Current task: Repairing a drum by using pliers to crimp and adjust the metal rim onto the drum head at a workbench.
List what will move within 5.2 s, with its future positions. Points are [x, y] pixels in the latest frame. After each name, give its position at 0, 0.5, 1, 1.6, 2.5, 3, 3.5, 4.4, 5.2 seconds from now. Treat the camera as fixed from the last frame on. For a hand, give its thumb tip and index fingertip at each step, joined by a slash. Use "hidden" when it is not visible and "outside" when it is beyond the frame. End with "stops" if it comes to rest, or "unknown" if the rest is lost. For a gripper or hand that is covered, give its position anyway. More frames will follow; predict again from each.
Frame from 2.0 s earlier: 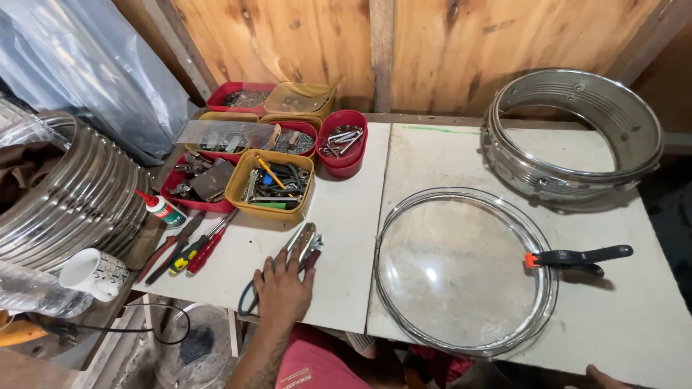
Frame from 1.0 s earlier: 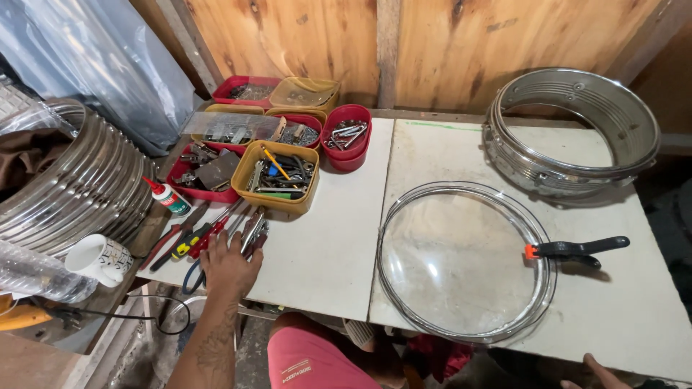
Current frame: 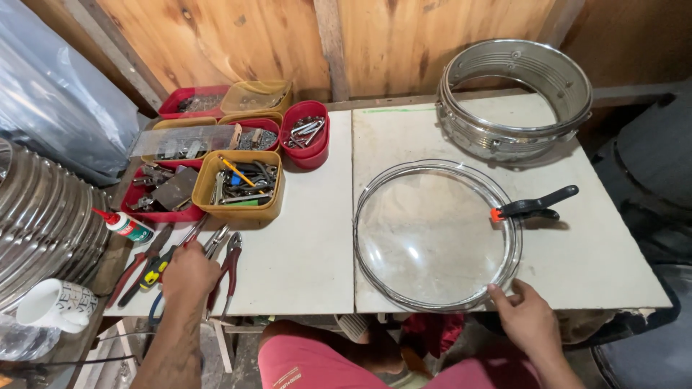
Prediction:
clear drum head with metal rim and spring clamp: [437, 236] [414, 236] [389, 229] [388, 229] [388, 229] [409, 228] [421, 229] stops
silver locking pliers: [212, 246] [244, 300] [305, 302] [418, 317] [317, 330] [327, 330] [355, 319] [385, 341] [393, 350]
left hand: [204, 270]/[199, 258] [243, 314]/[246, 302] [311, 329]/[312, 312] [437, 378]/[397, 308] [331, 377]/[333, 333] [339, 386]/[346, 336] [373, 371]/[375, 328] outside/[402, 357] outside/[408, 353]
right hand: [491, 286]/[513, 285] [470, 279]/[482, 270] [468, 224]/[477, 210] [405, 287]/[411, 303] [410, 287]/[403, 314] [454, 287]/[447, 291] [424, 317]/[436, 287] [408, 302]/[413, 308] [407, 302]/[409, 309]

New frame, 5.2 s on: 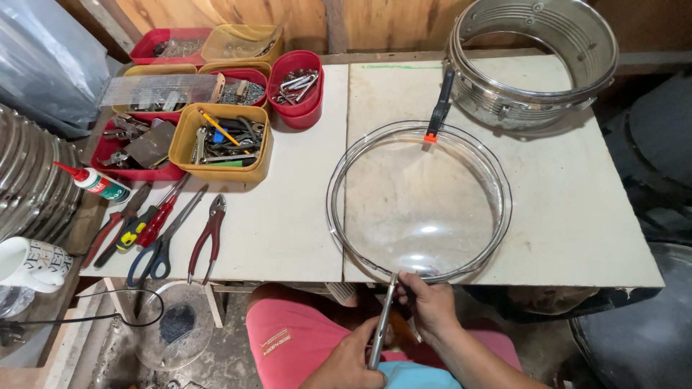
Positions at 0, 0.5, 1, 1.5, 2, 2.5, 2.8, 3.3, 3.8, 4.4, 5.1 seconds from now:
left hand: [381, 373]/[397, 324] [379, 374]/[399, 331] [383, 368]/[406, 326] [383, 368]/[400, 314] [384, 366]/[401, 319] [382, 366]/[400, 309] [382, 365]/[399, 309] [376, 365]/[388, 306] [390, 362]/[402, 309] [386, 365]/[396, 307] [384, 361]/[402, 320]

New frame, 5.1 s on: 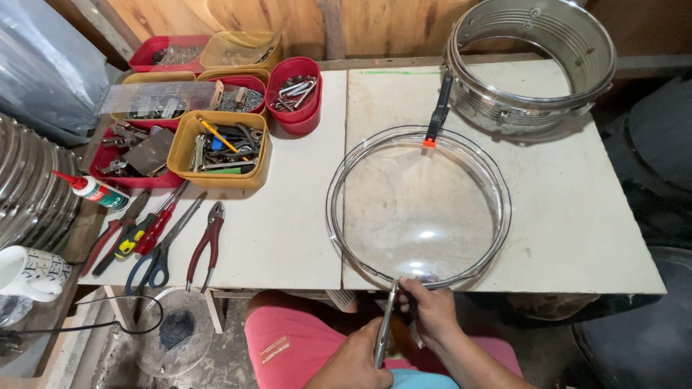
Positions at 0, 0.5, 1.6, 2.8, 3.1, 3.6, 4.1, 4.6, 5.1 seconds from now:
silver locking pliers: [386, 324] [387, 320] [385, 318] [382, 308] [365, 302] [407, 266] [406, 268] [358, 293] [325, 298]
left hand: [384, 371]/[402, 328] [402, 367]/[403, 350] [390, 363]/[392, 345] [380, 348]/[387, 340] [358, 335]/[389, 321] [363, 312]/[351, 290] [347, 296]/[359, 322] [359, 372]/[384, 336] [327, 366]/[343, 307]
right hand: [401, 279]/[403, 285] [401, 280]/[401, 284] [400, 284]/[400, 291] [399, 279]/[395, 293] [393, 287]/[376, 299] [423, 258]/[413, 261] [421, 261]/[414, 265] [384, 285]/[373, 283] [421, 275]/[404, 300]

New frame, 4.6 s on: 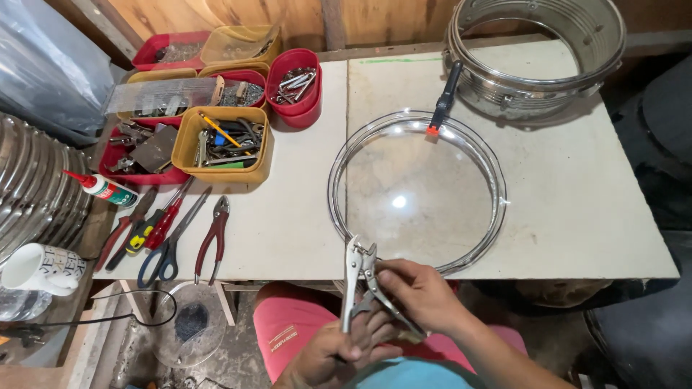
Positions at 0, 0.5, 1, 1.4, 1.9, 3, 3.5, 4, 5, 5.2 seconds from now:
silver locking pliers: [359, 281] [328, 287] [361, 316] [375, 318] [382, 316] [385, 312] [385, 310] [378, 304] stops
left hand: [359, 358]/[384, 322] [330, 352]/[346, 295] [350, 376]/[380, 308] [362, 371]/[389, 311] [375, 368]/[396, 306] [381, 361]/[398, 326] [381, 359]/[398, 336] [374, 350]/[395, 320] [371, 354]/[399, 309] [371, 352]/[400, 313]
right hand: [385, 273]/[374, 271] [424, 264]/[407, 288] [403, 280]/[408, 286] [403, 270]/[407, 279] [402, 268]/[405, 278] [402, 268]/[409, 277] [401, 269]/[402, 276] [401, 269]/[394, 276] [402, 265]/[399, 273] [402, 265]/[398, 272]

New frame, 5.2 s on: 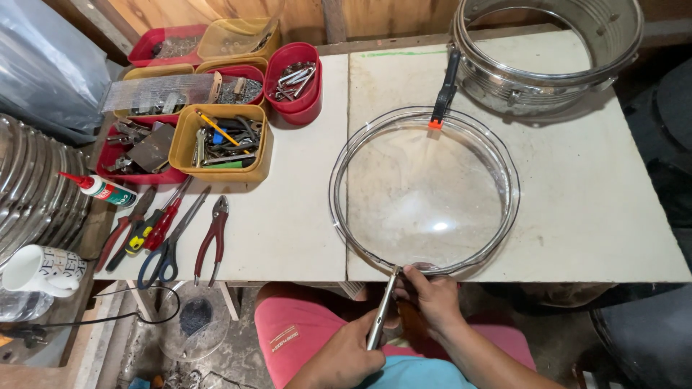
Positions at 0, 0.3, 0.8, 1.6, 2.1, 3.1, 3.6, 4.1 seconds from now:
clear drum head with metal rim and spring clamp: [425, 190] [423, 190] [424, 192] [425, 190] [417, 192] [417, 187] [409, 182] [408, 184]
silver locking pliers: [383, 309] [382, 306] [384, 303] [386, 302] [380, 299] [394, 290] stops
red-handled slip-joint pliers: [214, 234] [214, 234] [214, 234] [214, 234] [214, 234] [216, 228] [347, 294] [366, 296]
left hand: [373, 357]/[402, 316] [375, 352]/[397, 332] [379, 348]/[396, 339] [382, 340]/[395, 330] [389, 330]/[386, 332] [225, 248]/[208, 243] [352, 315]/[356, 315] [359, 336]/[377, 309]
right hand: [405, 266]/[401, 273] [405, 266]/[401, 273] [405, 267]/[402, 273] [406, 264]/[401, 272] [398, 308]/[400, 309] [369, 356]/[368, 355] [369, 354]/[375, 352] [369, 354]/[377, 351]

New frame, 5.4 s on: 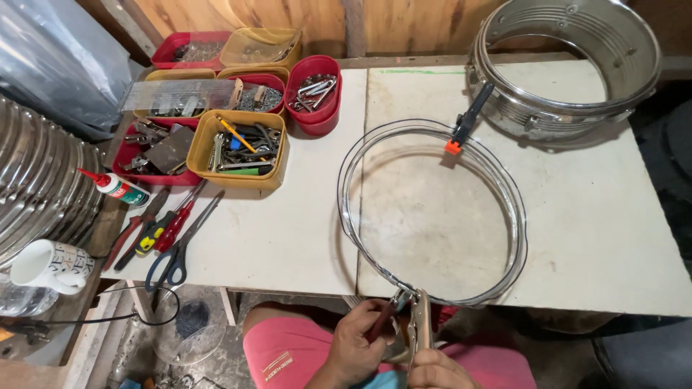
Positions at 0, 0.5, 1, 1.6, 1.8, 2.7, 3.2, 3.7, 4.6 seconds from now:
silver locking pliers: [422, 326] [426, 330] [425, 329] [426, 328] [425, 329] [406, 315] [406, 309] [402, 293] [379, 297]
red-handled slip-joint pliers: [385, 317] [387, 315] [386, 314] [387, 313] [387, 314] [388, 318] [339, 293] [307, 233] [305, 244]
left hand: [384, 337]/[394, 324] [385, 333]/[384, 307] [384, 331]/[388, 309] [380, 331]/[386, 312] [380, 330]/[379, 322] [389, 349]/[382, 353] [340, 319]/[339, 307] [326, 269]/[313, 249] [357, 309]/[354, 300]
right hand: outside outside outside outside [422, 387]/outside [382, 383]/[384, 383] [370, 374]/[375, 372] [363, 343]/[365, 346] [372, 303]/[370, 278]

